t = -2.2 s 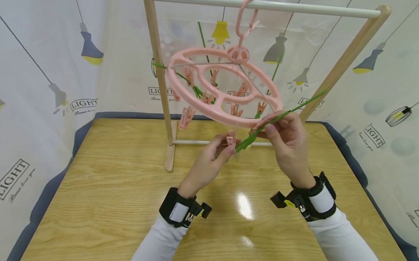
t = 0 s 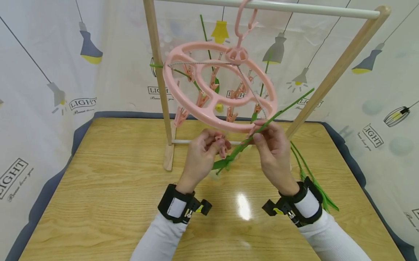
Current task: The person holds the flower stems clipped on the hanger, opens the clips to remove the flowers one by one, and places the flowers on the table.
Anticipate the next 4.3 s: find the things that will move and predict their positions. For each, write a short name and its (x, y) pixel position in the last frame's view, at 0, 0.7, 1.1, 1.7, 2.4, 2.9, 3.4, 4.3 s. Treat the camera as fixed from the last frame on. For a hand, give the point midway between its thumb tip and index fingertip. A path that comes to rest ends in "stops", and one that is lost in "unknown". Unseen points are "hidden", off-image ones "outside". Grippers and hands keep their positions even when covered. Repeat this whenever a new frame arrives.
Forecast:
white tulip: (255, 134) (277, 146) (292, 142) (318, 136) (340, 135) (345, 140) (347, 147) (328, 171)
left hand: (225, 139) (220, 135) (217, 133) (214, 132) stops
right hand: (253, 127) (285, 116) (304, 111) (334, 100) (348, 101) (352, 99) (338, 115) (314, 139)

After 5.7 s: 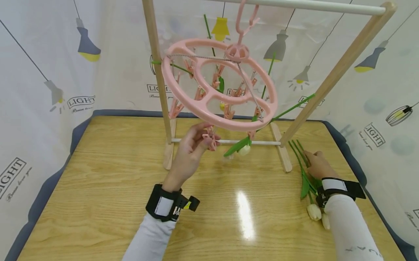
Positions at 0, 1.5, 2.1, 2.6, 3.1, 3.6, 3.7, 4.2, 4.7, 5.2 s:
pink round clip hanger: (220, 83) (221, 85) (221, 85) (226, 87) (230, 89) (229, 88) (228, 87) (225, 86) stops
white tulip: (313, 180) (322, 178) stops
pale pink tulip: (261, 128) (261, 128) (265, 129) (274, 133) (280, 137) (272, 138) (269, 138) (262, 137) (248, 136) (246, 139)
right hand: (303, 157) (275, 134) (259, 130) (259, 135) (264, 137) (250, 139) (247, 139) (243, 139) (255, 133) (259, 133)

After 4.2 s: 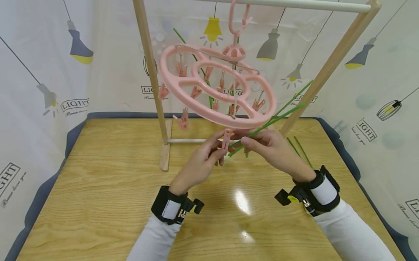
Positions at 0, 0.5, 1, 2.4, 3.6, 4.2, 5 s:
pale pink tulip: (254, 134) (241, 133) (239, 137) (240, 136) (240, 136) (249, 139) (289, 139)
left hand: (228, 138) (216, 133) (225, 137) (220, 133) (220, 136) (213, 134) (206, 132)
right hand: (237, 137) (249, 131) (252, 131) (253, 125) (245, 130) (260, 123) (299, 106)

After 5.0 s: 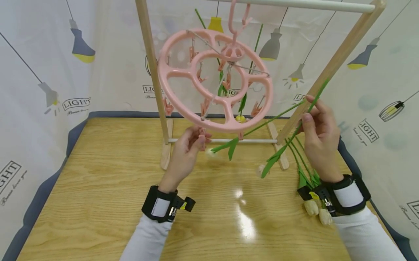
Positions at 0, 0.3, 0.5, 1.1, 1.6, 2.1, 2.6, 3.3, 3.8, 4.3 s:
pale pink tulip: (291, 139) (308, 134) (317, 133) (335, 130) (343, 130) (344, 145) (346, 159) (336, 166) (324, 165) (317, 162)
right hand: (301, 106) (317, 100) (325, 97) (345, 93) (355, 92) (343, 105) (335, 122) (323, 137) (311, 145) (306, 149)

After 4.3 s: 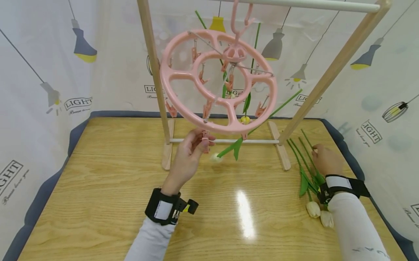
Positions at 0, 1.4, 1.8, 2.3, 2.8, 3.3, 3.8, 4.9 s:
pale pink tulip: (319, 163) (314, 167) (333, 185) stops
white tulip: (253, 130) (253, 130) (253, 130) (253, 130) (253, 130) (256, 135) (255, 139) (236, 142)
left hand: (210, 134) (210, 133) (211, 134) (211, 134) (210, 134) (208, 132) (206, 129) (225, 139)
right hand: (308, 150) (299, 155) (300, 154) (291, 140) (271, 120) (273, 122) (271, 124) (252, 133)

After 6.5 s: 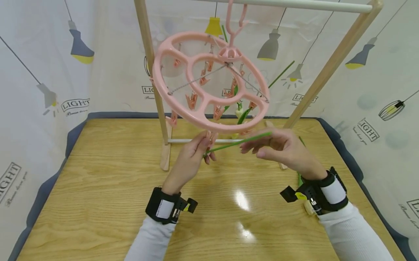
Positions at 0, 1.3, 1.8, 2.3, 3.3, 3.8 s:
white tulip: (219, 148) (233, 142) (232, 143) (233, 143) (233, 148) (247, 149)
right hand: (249, 144) (258, 119) (257, 121) (257, 122) (255, 121) (268, 117)

